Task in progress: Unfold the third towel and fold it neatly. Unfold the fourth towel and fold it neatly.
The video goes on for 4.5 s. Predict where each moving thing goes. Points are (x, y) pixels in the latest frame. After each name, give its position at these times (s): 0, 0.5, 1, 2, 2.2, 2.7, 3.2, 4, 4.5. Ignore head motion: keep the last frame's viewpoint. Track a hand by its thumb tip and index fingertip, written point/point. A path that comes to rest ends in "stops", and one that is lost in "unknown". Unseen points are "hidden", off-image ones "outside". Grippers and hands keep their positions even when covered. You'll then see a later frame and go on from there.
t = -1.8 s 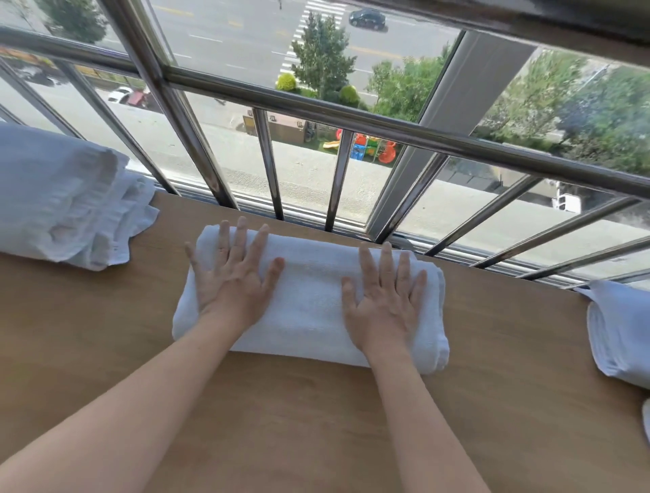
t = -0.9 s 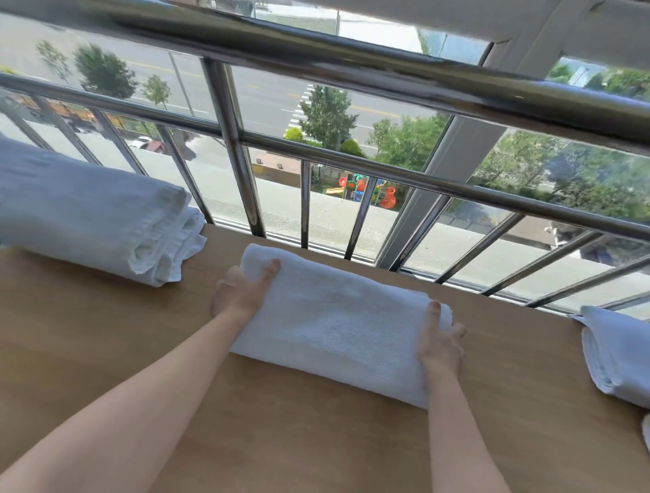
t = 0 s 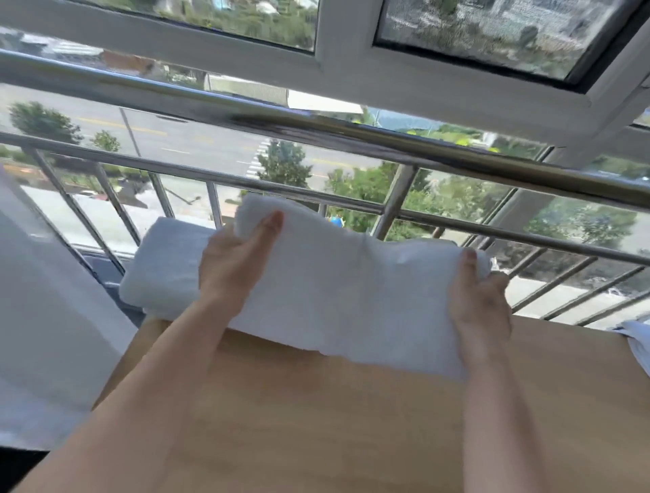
folded white towel: (350, 293) (236, 241) (243, 260) (242, 247) stops
left hand: (274, 212)/(260, 243) (140, 153)/(141, 204) (168, 188)/(151, 217) (229, 229)/(244, 210) (228, 228)/(236, 207) (235, 230)/(237, 211) (381, 347)/(368, 323) outside/(586, 437) outside
right hand: (474, 250)/(484, 276) (345, 202)/(372, 226) (332, 218)/(354, 234) (242, 236)/(257, 214) (265, 237)/(286, 217) (304, 257)/(333, 247) (391, 339)/(405, 315) outside outside

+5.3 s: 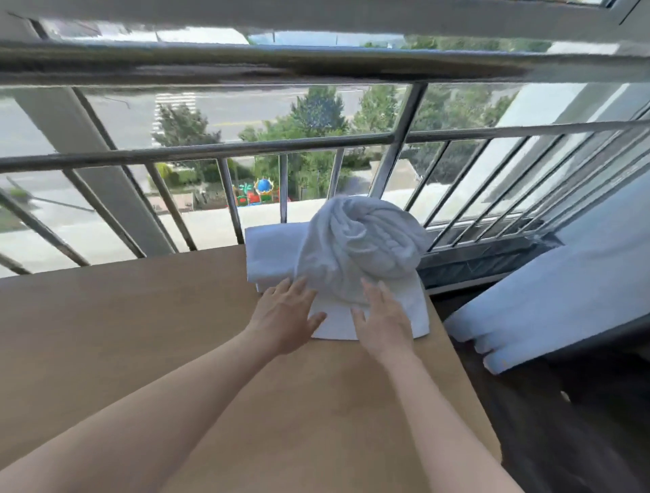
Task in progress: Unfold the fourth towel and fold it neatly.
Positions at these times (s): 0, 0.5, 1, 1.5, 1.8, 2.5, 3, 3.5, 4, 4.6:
white towel with embossed logo: (364, 259) (359, 261) (359, 266) (267, 336) (100, 455) outside outside outside outside outside
left hand: (325, 311)/(315, 288) (341, 260)/(308, 231) (356, 251)/(326, 220) (250, 326)/(234, 299) (37, 439)/(42, 402) outside outside outside outside outside
right hand: (356, 305)/(365, 277) (375, 243)/(381, 222) (360, 237)/(363, 244) (266, 305)/(279, 320) (79, 401)/(95, 419) outside outside outside outside outside

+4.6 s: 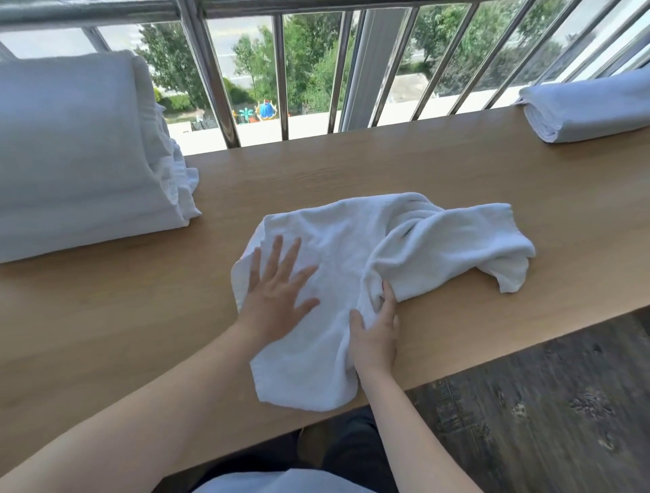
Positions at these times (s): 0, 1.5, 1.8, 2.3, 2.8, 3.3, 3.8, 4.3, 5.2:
white towel with embossed logo: (366, 276) (344, 268) (335, 271) (341, 271) (359, 275) (391, 278) (410, 258) (408, 260) (426, 256)
left hand: (318, 301)/(315, 265) (442, 295)/(436, 275) (465, 274)/(452, 244) (480, 259)/(465, 254) (506, 252)/(449, 274) (526, 284)/(511, 281) (556, 275)/(547, 269) (557, 279)/(548, 267) (557, 299)/(549, 302)
right hand: (355, 308)/(386, 280) (499, 253)/(494, 234) (508, 229)/(495, 214) (490, 205)/(489, 223) (502, 241)/(481, 243) (487, 206)/(486, 197) (503, 151)/(495, 147) (507, 227)/(490, 200) (549, 250)/(526, 229)

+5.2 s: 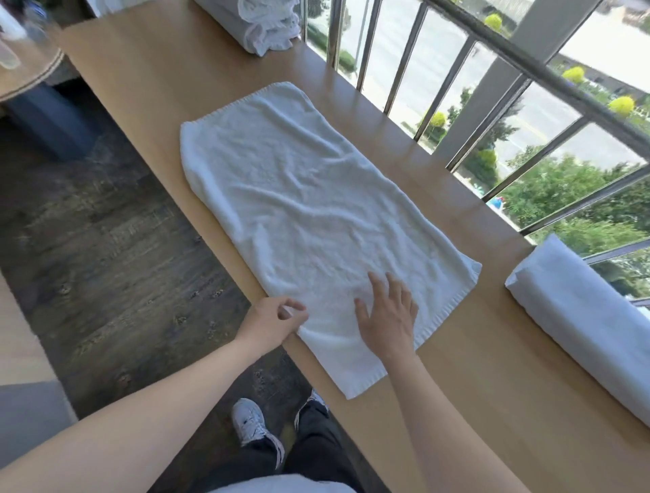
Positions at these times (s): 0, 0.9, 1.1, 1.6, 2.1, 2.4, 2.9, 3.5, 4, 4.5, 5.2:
white towel with embossed logo: (320, 229) (318, 220) (317, 204) (317, 205) (312, 199) stops
left hand: (307, 310)/(304, 309) (378, 242)/(379, 218) (364, 200)/(368, 185) (350, 161)/(364, 143) (363, 167)/(376, 156) (366, 198)/(384, 182) (365, 214)/(381, 195) (366, 213)/(381, 194) (365, 215)/(381, 196) (330, 256)/(353, 240) (267, 193)/(284, 185)
right hand: (360, 297)/(374, 273) (436, 234)/(437, 225) (432, 226)/(443, 209) (386, 187)/(399, 174) (389, 203)/(418, 196) (392, 221)/(417, 214) (436, 226)/(460, 219) (433, 239)/(461, 235) (390, 287)/(423, 290) (368, 305)/(400, 306) (289, 204)/(319, 196)

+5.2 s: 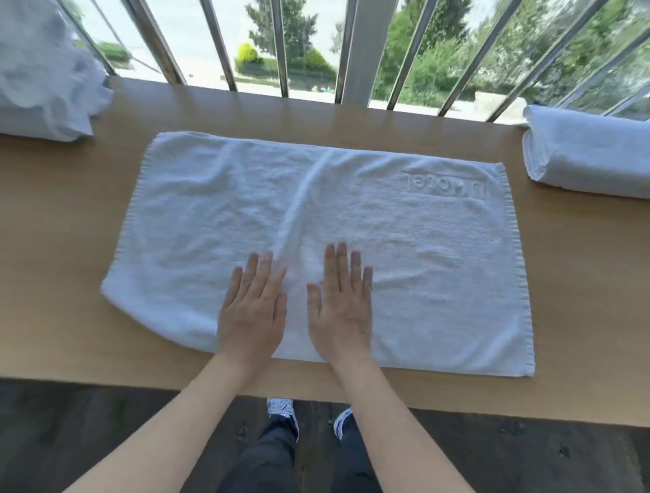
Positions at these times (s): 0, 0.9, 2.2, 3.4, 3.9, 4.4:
white towel with embossed logo: (325, 252) (311, 255) (308, 247) stops
left hand: (280, 291)/(280, 263) (125, 283)/(89, 264) (233, 214)/(237, 177) (276, 225)/(270, 190) (278, 182)/(273, 150) (327, 181)/(342, 154)
right hand: (315, 282)/(335, 246) (276, 287)/(292, 249) (277, 292)/(291, 251) (274, 297)/(289, 253) stops

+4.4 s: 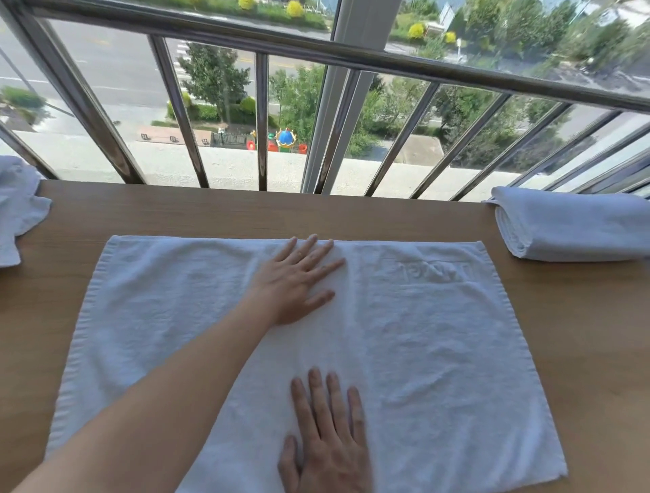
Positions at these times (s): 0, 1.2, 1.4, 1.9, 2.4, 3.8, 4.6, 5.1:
white towel with embossed logo: (300, 356) (300, 356) (300, 356) (300, 356) (300, 356) (300, 356) (381, 341) (370, 323)
left hand: (333, 288)/(342, 253) (192, 378)/(185, 331) (190, 378)/(178, 330) (153, 429)/(137, 376) (184, 294)/(171, 253) (413, 361)/(398, 324) (498, 248)/(470, 230) (499, 250)/(481, 254)
right hand: (286, 440)/(300, 378) (294, 435)/(303, 380) (295, 434)/(304, 379) (295, 437)/(303, 381) (294, 438)/(302, 381) (438, 287)/(438, 257) (550, 430)/(548, 418) (532, 390)/(514, 379)

